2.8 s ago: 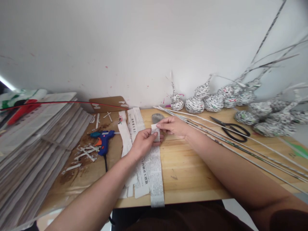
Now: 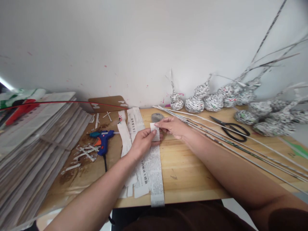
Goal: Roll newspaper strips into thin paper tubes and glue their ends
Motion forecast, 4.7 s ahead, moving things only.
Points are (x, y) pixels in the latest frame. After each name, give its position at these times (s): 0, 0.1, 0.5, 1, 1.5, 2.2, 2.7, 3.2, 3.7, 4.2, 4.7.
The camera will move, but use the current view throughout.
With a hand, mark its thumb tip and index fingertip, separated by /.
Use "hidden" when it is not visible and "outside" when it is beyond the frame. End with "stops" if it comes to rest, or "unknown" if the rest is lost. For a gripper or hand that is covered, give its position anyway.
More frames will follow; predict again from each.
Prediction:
left hand: (159, 130)/(162, 132) (159, 130)/(162, 132) (161, 132)/(162, 133) (160, 130)/(162, 134) (162, 132)/(164, 135) (164, 135)/(165, 136) (164, 134)/(166, 135) (165, 135)/(166, 138) (165, 135)/(168, 138) stops
right hand: (154, 124)/(158, 127) (154, 124)/(159, 127) (153, 125)/(162, 127) (151, 128)/(153, 128) (152, 127)/(155, 129) (151, 129)/(154, 130) (151, 128)/(158, 129) (151, 128)/(159, 129) (152, 130)/(157, 132) stops

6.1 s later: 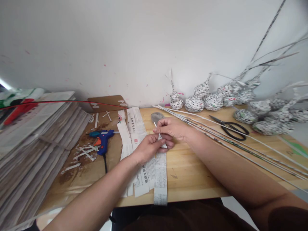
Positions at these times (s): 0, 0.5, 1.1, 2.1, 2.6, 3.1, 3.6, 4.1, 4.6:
newspaper strip with green print: (161, 166) (161, 164) (160, 163) (158, 161) (158, 159) (158, 159) (157, 158) (158, 157) (162, 148)
right hand: (154, 130)/(160, 131) (154, 127)/(162, 128) (154, 130)/(159, 132) (154, 130)/(156, 133) (154, 126)/(161, 128) (154, 130)/(157, 132) (154, 127)/(161, 129) (155, 129)/(158, 131) (155, 120)/(158, 126)

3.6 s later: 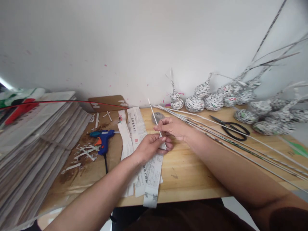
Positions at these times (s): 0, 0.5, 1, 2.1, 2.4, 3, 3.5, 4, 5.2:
newspaper strip with green print: (158, 158) (158, 157) (163, 148) (161, 145) (162, 146) (162, 145) (162, 145) stops
right hand: (155, 127)/(162, 128) (155, 129)/(159, 131) (156, 119)/(159, 126) (156, 127)/(151, 129) (155, 128)/(155, 130) (155, 126)/(155, 131) (154, 128)/(156, 130) (156, 125)/(161, 127) (156, 127)/(162, 129)

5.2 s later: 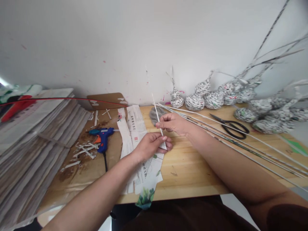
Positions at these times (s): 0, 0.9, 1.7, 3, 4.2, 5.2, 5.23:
newspaper strip with green print: (163, 145) (164, 147) (165, 147) (165, 146) (169, 152) (167, 141) (167, 141)
gray cloth: (155, 114) (155, 114) (155, 114) (155, 114) (157, 119) (154, 123) (154, 123)
left hand: (169, 136)/(171, 142) (169, 138)/(173, 143) (170, 139)/(173, 144) (169, 138)/(173, 144) (175, 146)/(178, 153) (172, 143)/(176, 147) (172, 143)/(176, 147)
right hand: (156, 125)/(162, 127) (159, 119)/(159, 123) (160, 116)/(159, 122) (159, 122)/(157, 126) (157, 117)/(158, 118) (162, 126)/(161, 128) (162, 126)/(161, 128)

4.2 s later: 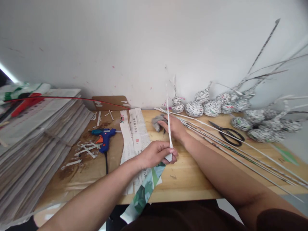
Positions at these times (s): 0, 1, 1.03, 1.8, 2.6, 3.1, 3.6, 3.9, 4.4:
newspaper strip with green print: (170, 154) (168, 144) (168, 144) (168, 141) (166, 139) (165, 136) (168, 139) (169, 140) (170, 135)
left hand: (176, 149)/(178, 156) (173, 146)/(176, 150) (173, 146)/(176, 150) (174, 147)/(175, 152) (173, 145)/(175, 150) (172, 145)/(174, 147) (173, 148)/(175, 150) (175, 151)/(177, 152) (175, 153)/(177, 156)
right hand: (159, 121)/(159, 121) (164, 129)/(162, 131) (164, 129)/(163, 131) (163, 130)/(167, 131) (162, 129)/(166, 128) (160, 132)/(164, 132) (165, 135)/(166, 135) (165, 133)/(171, 135) (167, 138)/(168, 139)

